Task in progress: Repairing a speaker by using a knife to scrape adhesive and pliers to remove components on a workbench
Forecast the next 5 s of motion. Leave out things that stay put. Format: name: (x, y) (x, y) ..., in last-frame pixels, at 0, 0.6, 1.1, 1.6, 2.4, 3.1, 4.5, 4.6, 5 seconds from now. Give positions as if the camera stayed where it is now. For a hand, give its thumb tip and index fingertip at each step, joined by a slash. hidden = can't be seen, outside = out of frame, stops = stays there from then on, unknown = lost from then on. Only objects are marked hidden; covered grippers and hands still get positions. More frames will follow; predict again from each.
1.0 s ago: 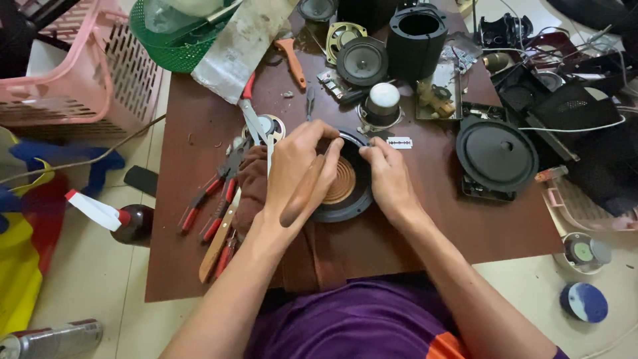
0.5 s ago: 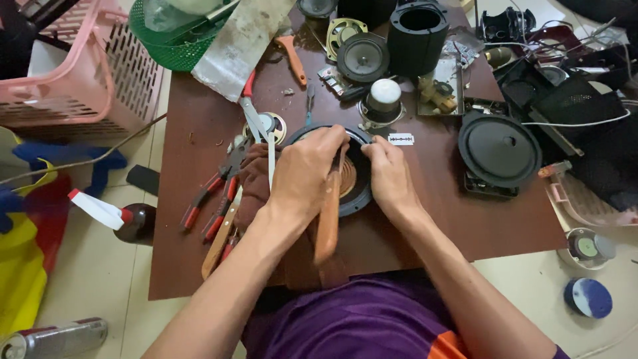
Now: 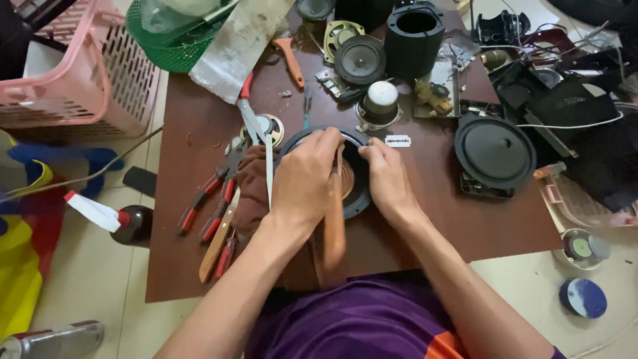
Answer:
wooden-handled knife: (335, 204) (324, 220) (333, 209) (334, 207) (340, 218) (324, 206) (279, 160) (276, 164) (289, 201)
left hand: (338, 150)/(341, 147) (342, 166)/(350, 157) (344, 154)/(345, 149) (341, 147)/(339, 147) (345, 153)/(341, 151) (342, 147)/(339, 147) (341, 143)/(342, 139) (340, 145)/(344, 142) (345, 154)/(351, 151)

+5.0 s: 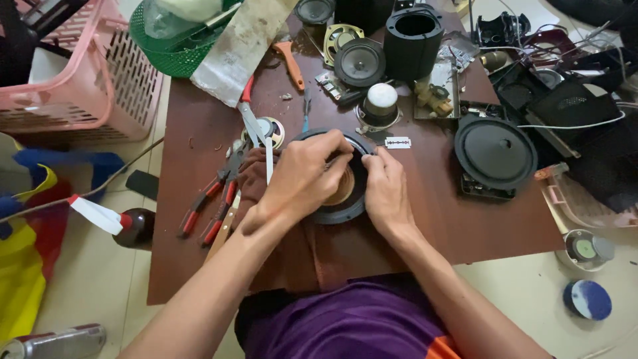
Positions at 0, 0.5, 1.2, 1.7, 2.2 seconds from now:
wooden-handled knife: (289, 201) (325, 228) (325, 226) (337, 221) (342, 220)
left hand: (344, 155)/(350, 152) (357, 166)/(360, 164) (344, 159)/(345, 161) (339, 166)/(347, 158) (344, 165)/(340, 164)
right hand: (368, 157)/(365, 172) (368, 157)/(361, 160) (365, 155)/(361, 157) (364, 153)/(360, 165) (366, 153)/(376, 166)

